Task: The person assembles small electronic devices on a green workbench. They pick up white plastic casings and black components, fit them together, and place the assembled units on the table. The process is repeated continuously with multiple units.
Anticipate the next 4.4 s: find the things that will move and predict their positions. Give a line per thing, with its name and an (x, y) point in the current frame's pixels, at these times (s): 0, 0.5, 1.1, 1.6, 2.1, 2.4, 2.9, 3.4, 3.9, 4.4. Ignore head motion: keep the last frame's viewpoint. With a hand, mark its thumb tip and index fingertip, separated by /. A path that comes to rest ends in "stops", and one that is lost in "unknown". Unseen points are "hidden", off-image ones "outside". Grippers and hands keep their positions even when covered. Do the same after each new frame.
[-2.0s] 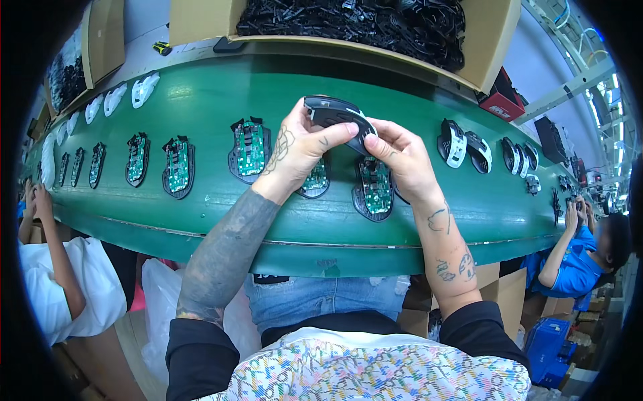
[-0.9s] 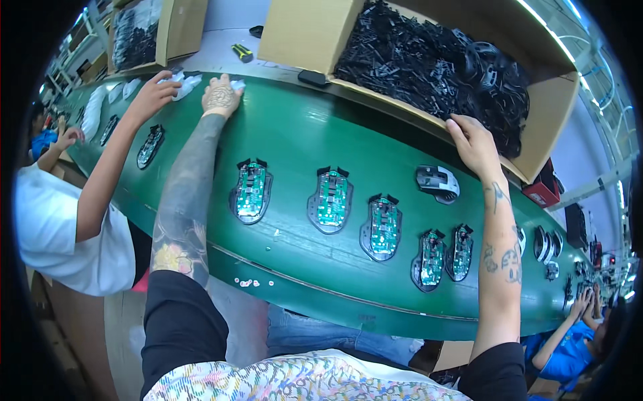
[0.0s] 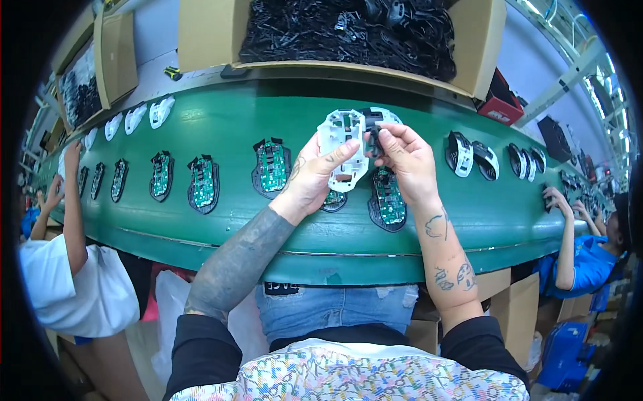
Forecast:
white mouse shell: (343, 147) (333, 148) (322, 143) (327, 146) (329, 134) (333, 150) (329, 148) (314, 143) (324, 141) (313, 137)
small black button piece: (375, 140) (368, 151) (374, 153) (375, 144) (375, 142) (365, 146) (359, 150) (368, 148) (376, 147) (346, 144)
left hand: (356, 142)/(354, 127) (362, 161)/(339, 133) (360, 164)/(344, 130) (349, 157)/(341, 132) (343, 153)/(315, 118) (331, 135)/(332, 128) (348, 151)/(322, 125) (357, 155)/(323, 117) (366, 166)/(324, 117) (348, 168)/(314, 116)
right hand: (382, 133)/(375, 125) (376, 146)/(372, 138) (374, 158)/(380, 148) (381, 147)/(366, 135) (380, 142)/(380, 129) (367, 152)/(363, 138) (364, 154)/(362, 145) (374, 156)/(368, 153) (378, 155)/(376, 135) (349, 159)/(351, 136)

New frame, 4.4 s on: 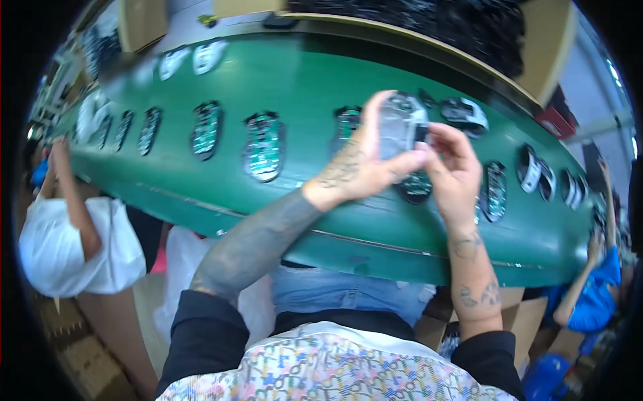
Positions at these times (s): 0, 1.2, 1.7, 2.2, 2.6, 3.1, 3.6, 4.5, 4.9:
white mouse shell: (402, 125) (395, 120) (396, 114) (394, 121) (389, 114) (385, 103) (388, 119) (383, 121) (372, 110)
small black button piece: (421, 133) (392, 107) (394, 101) (400, 113) hidden hidden hidden hidden hidden
black mouse side panel: hidden (489, 53) (435, 100) (424, 117) (399, 114) (382, 137) (410, 139) (395, 123) (362, 105)
left hand: (421, 161)/(390, 93) (384, 106)/(385, 91) (380, 98)/(382, 91) (394, 114)/(382, 91) (383, 106)/(374, 84) (367, 99)/(350, 88) (368, 93)/(366, 89) (377, 106)/(371, 88) (366, 113)/(358, 90)
right hand: (420, 150)/(428, 126) (486, 58)/(487, 47) (438, 131)/(433, 121) (417, 146)/(414, 134) (408, 142)/(414, 130) (375, 151)/(384, 127) (410, 139)/(411, 132) (392, 143)/(400, 119) (377, 140)/(389, 111)

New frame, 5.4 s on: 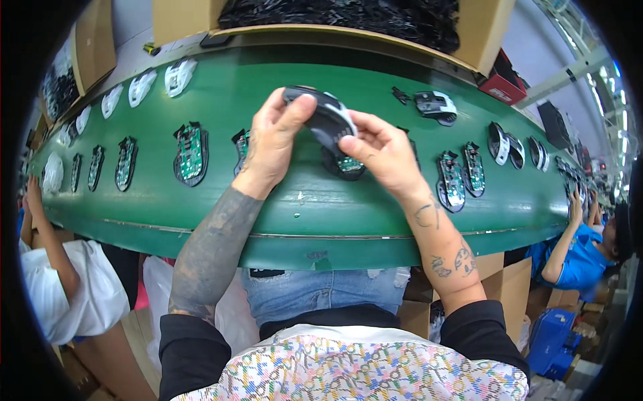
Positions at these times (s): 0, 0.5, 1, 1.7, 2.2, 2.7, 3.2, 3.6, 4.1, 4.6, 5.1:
white mouse shell: (321, 117) (341, 79) stops
white mouse shell: (180, 77) (180, 77) (180, 77) (185, 73) (215, 82) (287, 108) (291, 127) (290, 130) (291, 135) (291, 137) (272, 129)
small black button piece: (401, 95) (405, 91) (434, 79) (376, 147) (221, 333) (212, 230) (328, 112) (319, 114) (321, 116) (323, 116) (299, 116)
left hand: (307, 98)/(314, 94) (443, 400)/(479, 367) outside (198, 68)/(176, 59) (195, 71)/(222, 62) (281, 91)/(305, 89) (297, 125)/(307, 112) (307, 137)/(292, 105) (305, 146)/(294, 111) (302, 151)/(298, 113) (286, 133)/(278, 105)
right hand: (342, 142)/(341, 114) (402, 95)/(412, 81) (449, 84)/(444, 69) (491, 88)/(487, 93) outside (265, 348)/(196, 304) (337, 122)/(339, 105) (325, 132)/(325, 120) (321, 128)/(324, 128) (319, 133)/(323, 109) (300, 139)/(294, 119)

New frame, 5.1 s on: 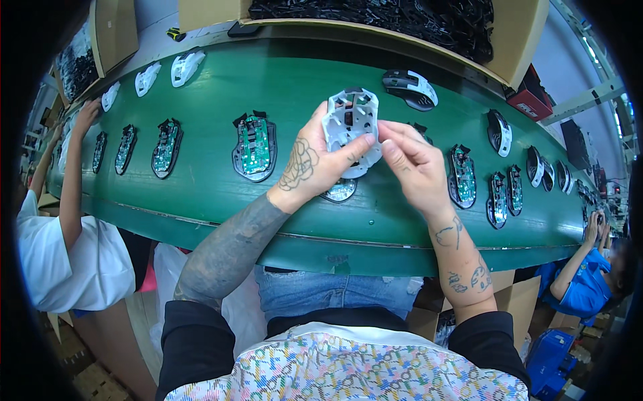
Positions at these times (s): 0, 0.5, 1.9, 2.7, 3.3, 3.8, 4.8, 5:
white mouse shell: (352, 131) (357, 115) (287, 94) (287, 99) (288, 97) (275, 100) (265, 95) (313, 77)
small black button piece: (386, 125) (364, 122) (317, 85) (318, 87) (309, 86) hidden hidden hidden
black mouse side panel: hidden hidden (438, 33) (371, 96) (368, 101) (312, 93) (304, 104) hidden
left hand: (371, 139)/(360, 109) (369, 139)/(353, 103) (302, 87)/(312, 78) (312, 93)/(305, 79) (304, 93)/(293, 81) (311, 109)/(293, 84) (273, 76)/(297, 74) (235, 22)/(234, 27)
right hand: (383, 147)/(376, 126) (371, 156)/(379, 130) (434, 38)/(445, 29) (380, 106)/(378, 96) (367, 120)/(363, 104) (352, 128)/(353, 116) (324, 123)/(328, 102) (371, 89)/(403, 64)

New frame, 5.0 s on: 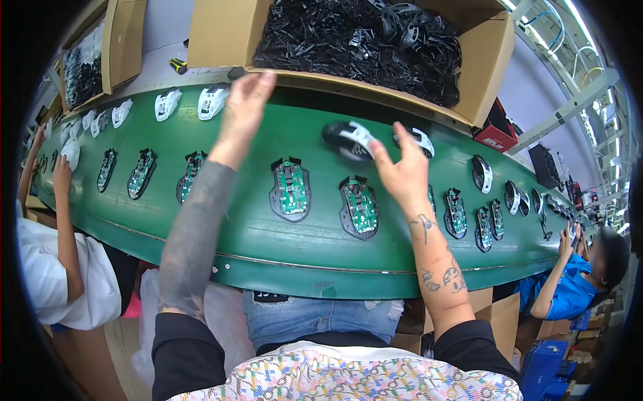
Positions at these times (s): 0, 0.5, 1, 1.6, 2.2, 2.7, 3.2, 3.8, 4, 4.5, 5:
white mouse shell: (212, 101) (215, 100) (341, 163) (335, 160) (322, 158) (332, 163) (333, 166) (326, 166) (325, 163) (315, 159) (297, 125)
white mouse shell: (167, 104) (167, 104) (167, 104) (167, 104) (167, 104) (167, 104) (167, 104) (167, 104) (167, 104) (167, 104) (178, 96)
small black button piece: hidden hidden (360, 156) (349, 154) (322, 157) (335, 156) (337, 152) hidden hidden hidden hidden
black mouse side panel: hidden hidden hidden hidden hidden hidden (359, 158) (333, 165) (329, 160) (320, 160) hidden
left hand: (271, 74)/(260, 75) (225, 108)/(206, 90) (348, 153)/(344, 139) (350, 177)/(327, 142) (329, 166)/(317, 133) (333, 161)/(333, 143) (334, 155)/(331, 143) (333, 164)/(327, 146) (332, 170)/(325, 145) (302, 128)/(315, 139) (187, 98)/(166, 88)
right hand: (376, 145)/(400, 124) (375, 71)/(379, 69) (365, 162)/(363, 156) (353, 182)/(355, 160) (394, 124)/(396, 109) (458, 91)/(463, 92) (372, 176)/(368, 172) (354, 184)/(356, 164) (346, 185)/(344, 165) (331, 172)/(333, 157) (384, 75)/(389, 70)

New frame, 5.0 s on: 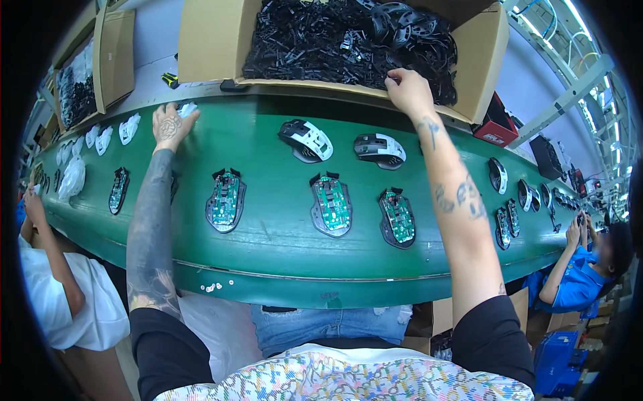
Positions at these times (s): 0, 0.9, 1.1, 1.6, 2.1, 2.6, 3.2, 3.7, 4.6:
white mouse shell: (185, 111) (338, 167) (339, 173) (330, 169) (335, 171) (320, 166) (313, 158) (328, 182) (335, 201)
small black button piece: hidden (366, 154) (359, 164) (349, 166) (338, 169) (320, 164) (323, 150) (338, 162) hidden
black mouse side panel: hidden hidden hidden hidden hidden hidden (446, 60) (374, 185) (351, 194)
left hand: (193, 113)/(171, 103) (333, 156)/(332, 144) (333, 166)/(326, 148) (350, 182)/(321, 149) (342, 183)/(328, 145) (323, 168)/(313, 142) (323, 159)/(307, 136) (331, 164)/(326, 150) (350, 198)/(334, 170)
right hand: (386, 82)/(391, 76) (375, 161)/(371, 157) (364, 177)/(358, 171) (355, 193)/(350, 170) (352, 201)/(361, 173) (348, 194)/(353, 158) (443, 58)/(452, 52) (385, 177)/(382, 146) (350, 192)/(353, 168)

